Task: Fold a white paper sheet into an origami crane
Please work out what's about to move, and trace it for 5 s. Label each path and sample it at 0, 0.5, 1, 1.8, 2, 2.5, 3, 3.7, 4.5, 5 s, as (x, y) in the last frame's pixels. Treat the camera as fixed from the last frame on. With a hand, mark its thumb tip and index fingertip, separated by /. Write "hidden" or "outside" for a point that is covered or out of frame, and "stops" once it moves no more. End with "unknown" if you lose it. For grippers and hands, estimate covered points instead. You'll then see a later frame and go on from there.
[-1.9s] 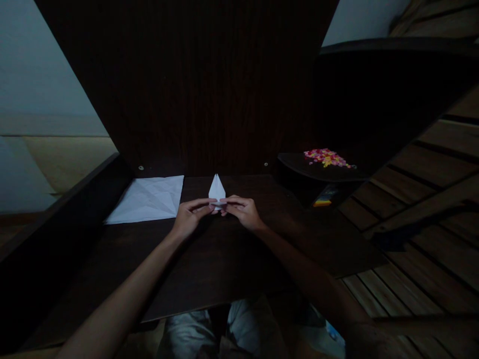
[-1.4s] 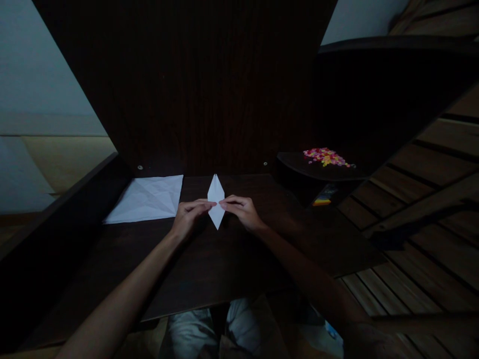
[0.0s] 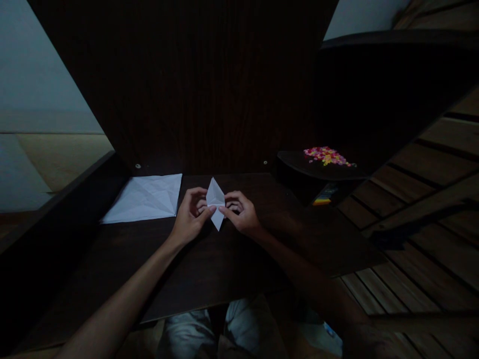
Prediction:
left hand: (217, 208)/(207, 193) (217, 209)/(211, 203) (217, 210)/(209, 196) (215, 206)/(216, 202) (217, 208)/(217, 200) (216, 208)/(212, 191) (215, 207)/(217, 198) (224, 214)/(227, 203) (223, 211)/(222, 212) (218, 208)/(219, 219)
right hand: (220, 210)/(223, 199) (220, 211)/(218, 192) (219, 213)/(216, 203) (220, 212)/(219, 195) (220, 209)/(219, 196) (223, 205)/(225, 196) (223, 205)/(226, 202) (219, 212)/(221, 206) (219, 210)/(222, 209) (222, 207)/(227, 209)

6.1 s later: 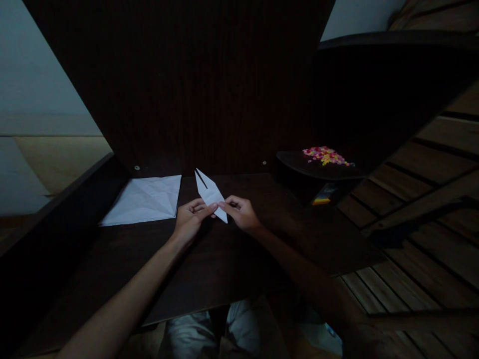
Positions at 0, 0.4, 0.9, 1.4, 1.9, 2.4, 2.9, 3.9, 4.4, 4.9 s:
white origami paper crane: (212, 196) (206, 195) (203, 199) (205, 200) (205, 199) (210, 204) (219, 214) (220, 216) (220, 215) (215, 229)
left hand: (219, 205)/(213, 209) (215, 204)/(207, 209) (214, 205)/(208, 210) (216, 205)/(212, 208) (212, 201)/(210, 207) (216, 207)/(216, 210) (221, 210)/(220, 213) (214, 207)/(214, 206) (222, 213)/(219, 211) (221, 224)/(225, 219)
right hand: (219, 205)/(222, 210) (215, 209)/(221, 216) (214, 213)/(218, 219) (213, 215)/(219, 221) (217, 208)/(221, 218) (218, 209)/(222, 214) (221, 206)/(226, 210) (223, 209)/(225, 210) (225, 205)/(226, 209) (230, 211)/(227, 210)

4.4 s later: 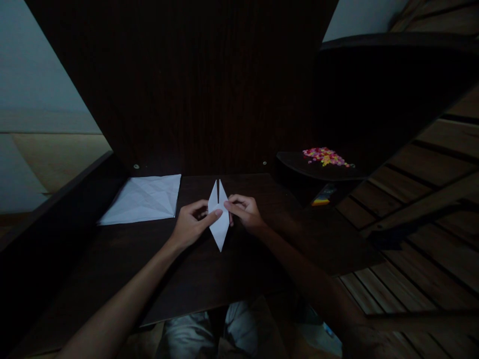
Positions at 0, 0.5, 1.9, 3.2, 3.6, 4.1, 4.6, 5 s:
white origami paper crane: (219, 214) (214, 229) (219, 203) (220, 216) (222, 213) (220, 214) (213, 219) (211, 217)
left hand: (221, 213)/(219, 211) (221, 224)/(224, 219) (222, 216)/(225, 203) (223, 221)/(224, 216) (224, 218)/(221, 216) (223, 216)/(219, 213) (221, 211)/(219, 210) (219, 208)/(217, 208)
right hand: (225, 205)/(225, 209) (229, 211)/(227, 209) (223, 201)/(224, 204) (229, 205)/(230, 186) (230, 205)/(236, 196) (227, 204)/(224, 200) (223, 205)/(220, 203) (223, 203)/(220, 202)

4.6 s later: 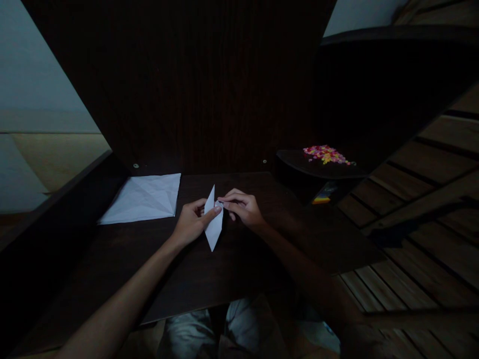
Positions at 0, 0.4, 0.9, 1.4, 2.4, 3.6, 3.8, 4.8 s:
white origami paper crane: (213, 217) (211, 215) (209, 217) stops
left hand: (221, 210)/(219, 209) (219, 207)/(217, 207) (217, 207)/(215, 203) (217, 206)/(215, 204) (215, 203)/(209, 195) (213, 204)/(196, 192) (212, 203)/(194, 191) (216, 206)/(198, 191)

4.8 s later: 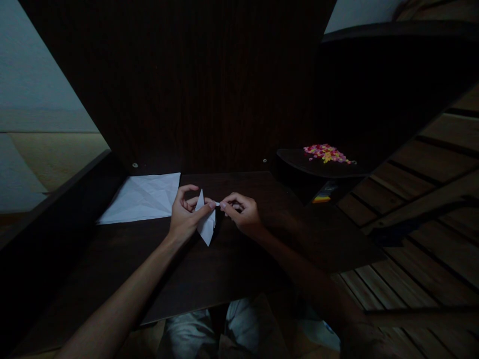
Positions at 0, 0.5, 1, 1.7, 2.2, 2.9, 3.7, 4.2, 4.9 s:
white origami paper crane: (206, 216) (213, 210) (220, 197) (217, 200) (221, 201) (225, 213) (226, 210) (225, 211) (215, 216)
left hand: (215, 206)/(197, 190) (218, 206)/(204, 193) (217, 203)/(210, 196) (215, 204)/(212, 198) (219, 206)/(211, 195) (224, 216)/(224, 205) (221, 215)/(221, 200) (220, 214)/(220, 200) (212, 220)/(213, 205)
right hand: (221, 205)/(221, 207) (226, 200)/(226, 202) (235, 190)/(236, 193) (231, 191)/(226, 201) (222, 201)/(223, 198) (221, 205)/(225, 205) (225, 200)/(229, 203) (226, 200)/(230, 205) (227, 210)/(224, 208)

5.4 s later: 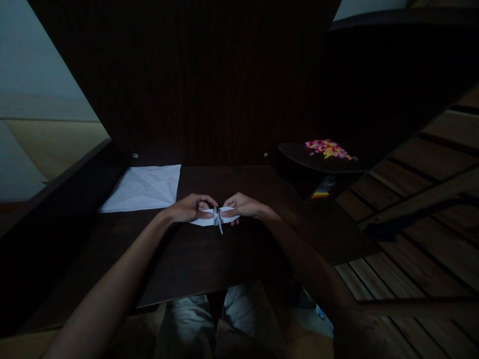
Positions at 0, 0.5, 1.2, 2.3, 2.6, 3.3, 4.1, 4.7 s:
left hand: (213, 218)/(220, 209) (212, 218)/(217, 211) (212, 217)/(215, 208) (214, 212)/(209, 201) (214, 211)/(210, 208) (215, 213)/(214, 211) (212, 220)/(210, 213) (210, 220)/(223, 209)
right hand: (221, 218)/(222, 217) (224, 217)/(225, 217) (225, 217)/(228, 216) (223, 210)/(227, 212) (224, 210)/(228, 211) (225, 217)/(225, 211) (227, 216)/(228, 210) (228, 215)/(229, 209)

